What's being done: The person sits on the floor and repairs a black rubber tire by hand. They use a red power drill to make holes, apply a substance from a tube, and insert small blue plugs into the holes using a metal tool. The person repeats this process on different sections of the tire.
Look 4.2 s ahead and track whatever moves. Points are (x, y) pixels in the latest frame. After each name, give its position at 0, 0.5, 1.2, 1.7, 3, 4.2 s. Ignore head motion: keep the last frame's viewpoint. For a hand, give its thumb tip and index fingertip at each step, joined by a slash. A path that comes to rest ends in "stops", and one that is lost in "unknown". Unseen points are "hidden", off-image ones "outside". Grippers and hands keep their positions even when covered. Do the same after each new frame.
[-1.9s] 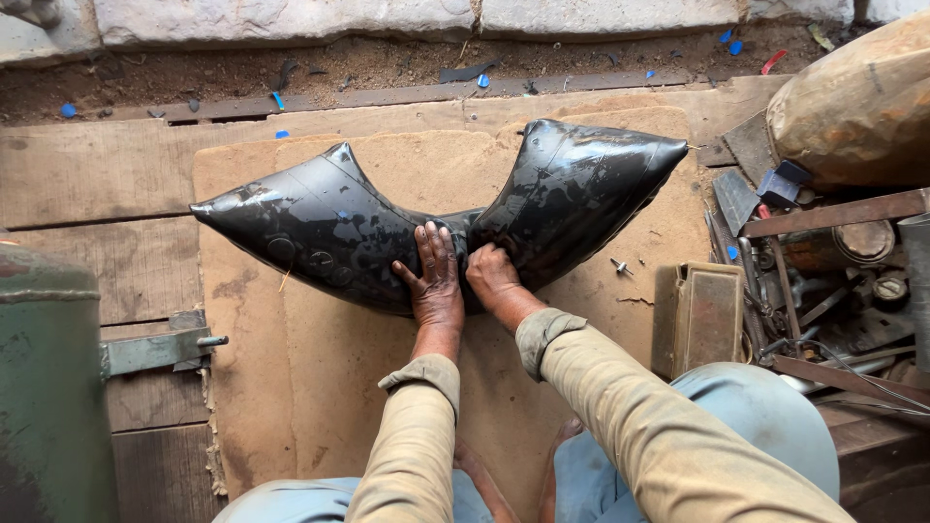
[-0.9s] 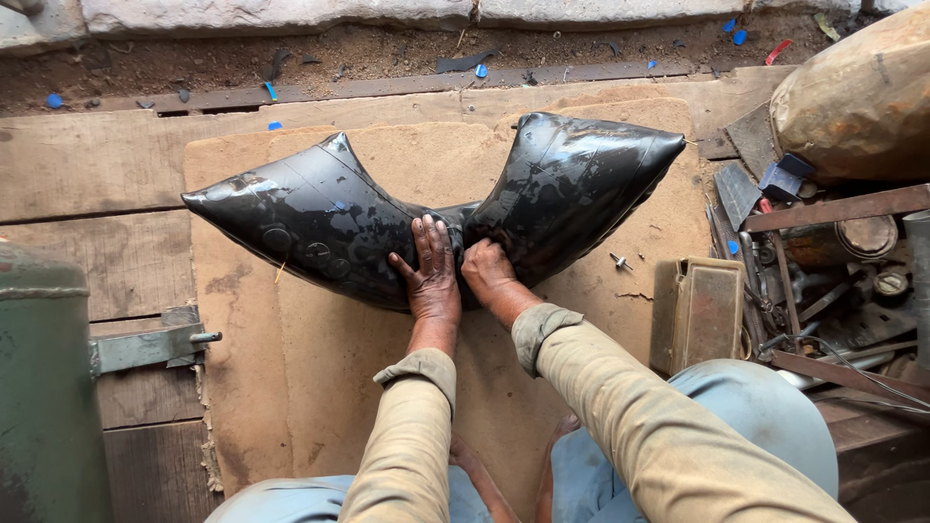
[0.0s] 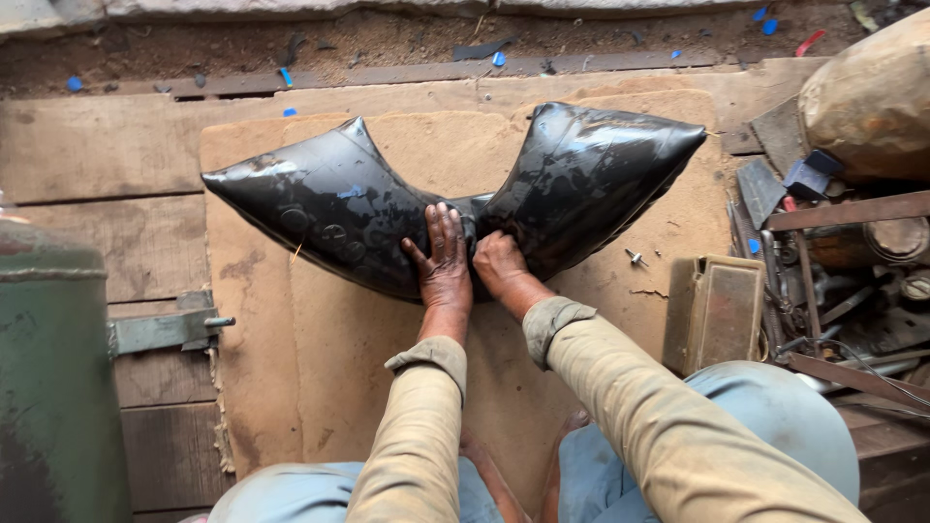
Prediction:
left hand: (454, 250)/(451, 210) (456, 245)/(453, 205) (458, 244)/(454, 202) (457, 241)/(453, 201) (456, 240)/(454, 202) (331, 194)/(333, 216)

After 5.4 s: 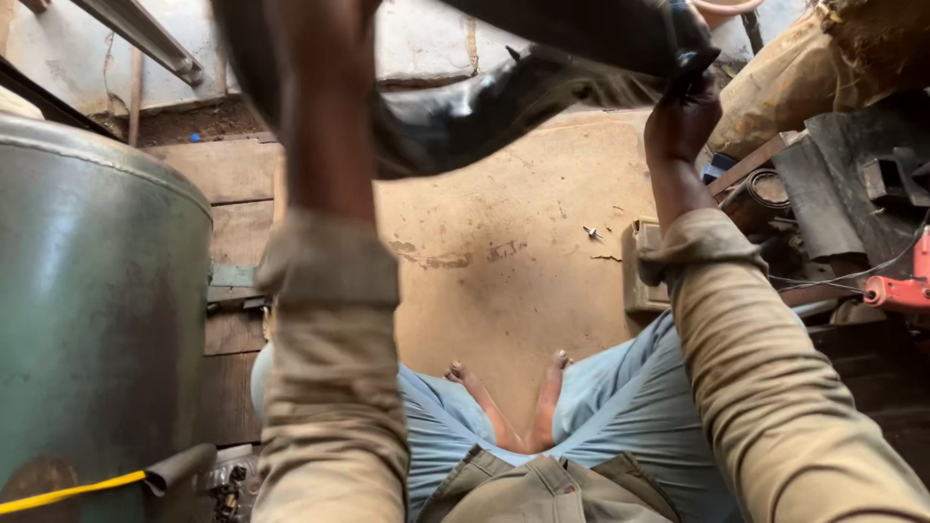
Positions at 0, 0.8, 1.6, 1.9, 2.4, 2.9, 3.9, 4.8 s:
black rubber inner tube: (472, 94) (410, 275) (402, 247) (396, 253) (406, 254) (404, 251) (392, 247) (397, 257)
left hand: outside/(331, 33) (345, 330)/(371, 309) (401, 323)/(425, 312) (390, 325)/(410, 317) (372, 340)/(390, 335) (378, 334)/(398, 327) (372, 335)/(390, 323) (383, 344)/(394, 349)
right hand: (683, 76)/(681, 80) (397, 371)/(402, 336) (492, 299)/(487, 296) (445, 321)/(443, 314) (414, 345)/(429, 333) (411, 327)/(428, 325) (440, 269)/(420, 256) (514, 196)/(508, 176)

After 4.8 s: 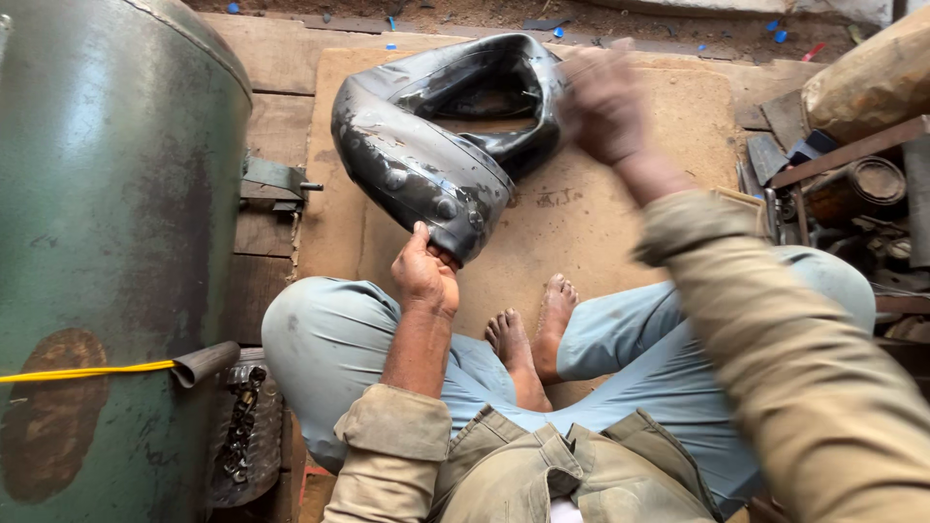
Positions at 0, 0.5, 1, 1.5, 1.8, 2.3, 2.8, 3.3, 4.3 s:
black rubber inner tube: (443, 138) (463, 131) (460, 133) (446, 135) (447, 146) (459, 132) (433, 126) stops
red power drill: hidden outside outside outside outside (578, 249) (546, 249) (505, 261) (500, 262)
left hand: (417, 224)/(427, 231) (413, 212)/(426, 207) (406, 211)/(415, 209) (410, 200)/(423, 197) (401, 205)/(422, 207) (419, 201)/(434, 202) (398, 201)/(417, 196) stops
right hand: (570, 91)/(567, 68) outside outside (825, 256)/(817, 263) (673, 286)/(670, 288) (608, 275)/(565, 276) (627, 267)/(582, 299) (593, 269)/(564, 307) (584, 267)/(560, 305)

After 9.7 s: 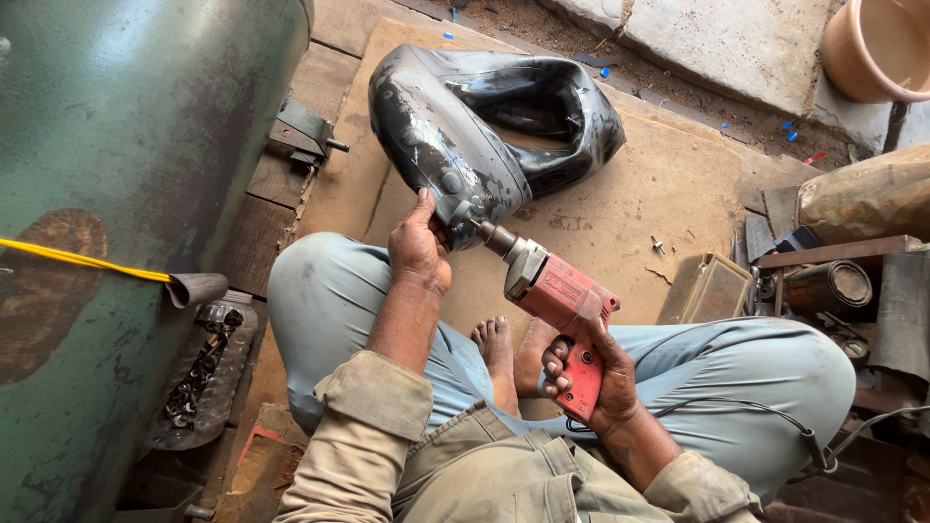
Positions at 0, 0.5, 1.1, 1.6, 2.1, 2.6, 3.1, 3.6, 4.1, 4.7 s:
red power drill: (561, 293) (558, 278) (552, 275) (552, 282) (555, 291) (562, 291) (553, 278) stops
right hand: (602, 321)/(564, 350) (597, 306)/(559, 332) (593, 305)/(554, 332) (594, 310)/(557, 340) (596, 315)/(562, 348) (602, 317)/(565, 347) (593, 304)/(555, 331) (598, 311)/(560, 338) (592, 310)/(558, 339) (592, 305)/(554, 337)

